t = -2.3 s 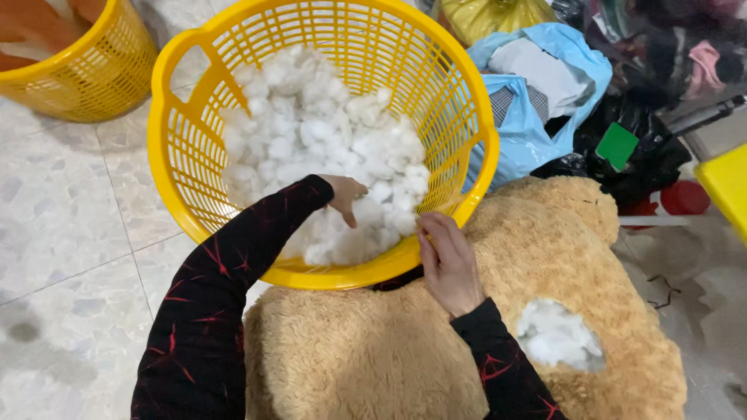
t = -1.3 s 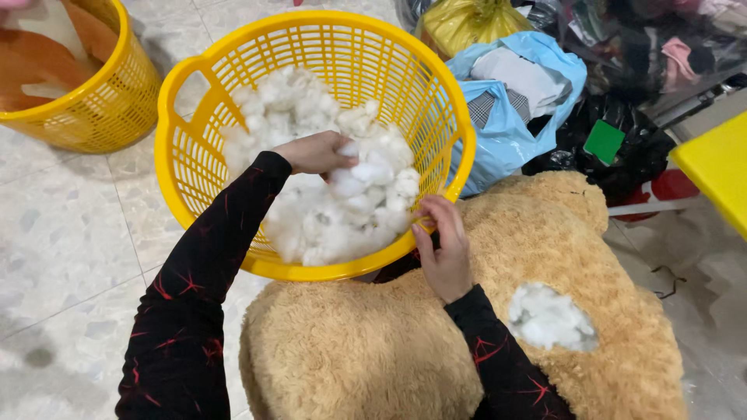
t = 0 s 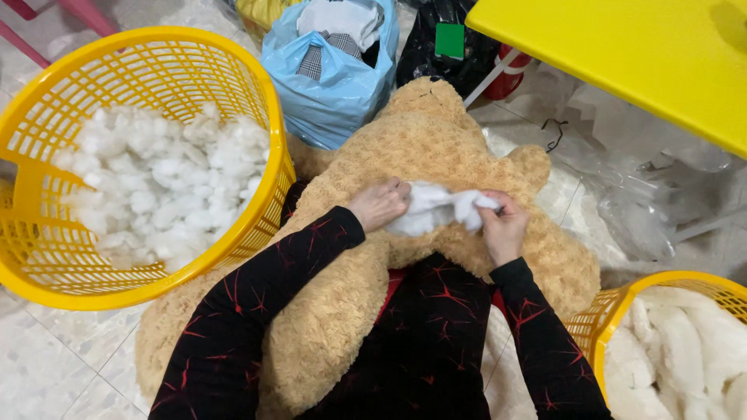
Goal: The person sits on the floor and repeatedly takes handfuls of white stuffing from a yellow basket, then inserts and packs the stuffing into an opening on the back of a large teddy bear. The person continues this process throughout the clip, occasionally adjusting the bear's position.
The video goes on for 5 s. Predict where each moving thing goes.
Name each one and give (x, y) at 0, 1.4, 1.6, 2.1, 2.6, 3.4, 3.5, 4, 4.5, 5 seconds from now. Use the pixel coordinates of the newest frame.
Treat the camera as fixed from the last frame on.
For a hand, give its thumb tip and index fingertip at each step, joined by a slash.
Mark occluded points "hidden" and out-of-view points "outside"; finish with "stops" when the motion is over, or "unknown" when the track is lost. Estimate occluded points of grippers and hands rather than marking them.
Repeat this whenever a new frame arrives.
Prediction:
handful of white stuffing: (449, 204) (446, 198) (464, 204) (440, 194) (470, 189) (444, 196) (444, 199) (443, 198) (418, 201) (416, 199)
left hand: (394, 203)/(394, 200) (396, 154)/(402, 149) (370, 136)/(377, 131) (406, 176)/(416, 174) (390, 223)/(398, 203) (433, 221)/(424, 176) (441, 213)/(443, 173) (377, 179)/(381, 177) (393, 237)/(390, 210) (384, 224)/(382, 214)
right hand: (479, 203)/(480, 195) (456, 205)/(458, 193) (464, 199)/(468, 186) (455, 199)/(458, 183) (479, 189)/(485, 175) (456, 201)/(452, 188) (450, 202)/(447, 191) (456, 201)/(459, 190) (396, 250)/(396, 213) (415, 228)/(426, 215)

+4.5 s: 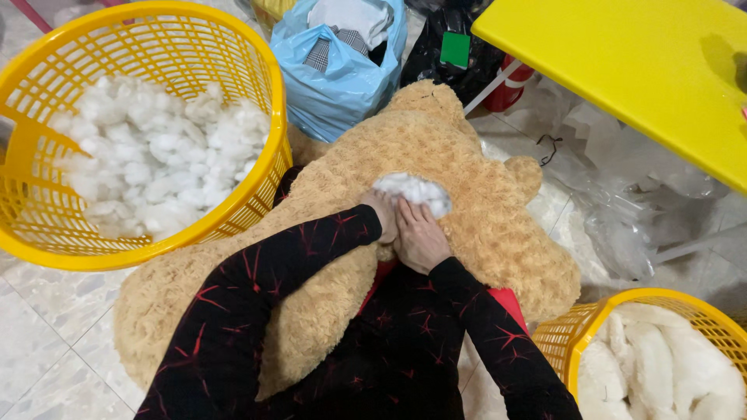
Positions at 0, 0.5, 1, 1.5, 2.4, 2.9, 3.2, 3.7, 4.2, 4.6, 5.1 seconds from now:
large tan teddy bear: (366, 212) (368, 203) (370, 204) (373, 205) (368, 207) (372, 206) (368, 196) (384, 185) (378, 199) (370, 209) (367, 204)
left hand: (393, 227)/(392, 201) (385, 213)/(384, 204) (389, 219)/(400, 177) (371, 169)/(389, 151) (417, 231)/(431, 200) (433, 202)/(438, 195) (442, 194)/(442, 190) (425, 201)/(423, 201) (373, 252)/(362, 233) (357, 234)/(346, 223) (354, 233)/(347, 224)
right hand: (396, 238)/(399, 202) (416, 219)/(428, 207) (392, 220)/(403, 183) (420, 195)/(424, 186) (445, 203)/(458, 168) (455, 199)/(475, 167) (447, 198)/(465, 164) (458, 196)/(476, 163) (384, 251)/(380, 217) (380, 258)/(379, 251) (395, 225)/(384, 213)

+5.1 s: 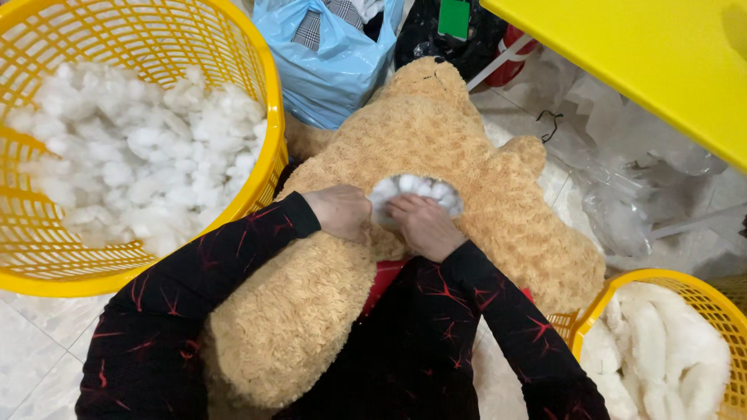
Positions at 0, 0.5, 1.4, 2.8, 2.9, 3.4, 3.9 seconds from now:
large tan teddy bear: (376, 212) (399, 207) (398, 210) (381, 205) stops
left hand: (361, 240)/(352, 230) (386, 243)/(390, 212) (385, 225)/(374, 159) (438, 214)/(456, 193) (442, 214)/(459, 200) (442, 227)/(442, 225) (427, 225)/(446, 221)
right hand: (401, 226)/(389, 213) (367, 202)/(364, 200) (407, 210)/(399, 200) (506, 186)/(514, 164) (494, 181)/(507, 161) (476, 171)/(481, 170) (491, 184)/(496, 176)

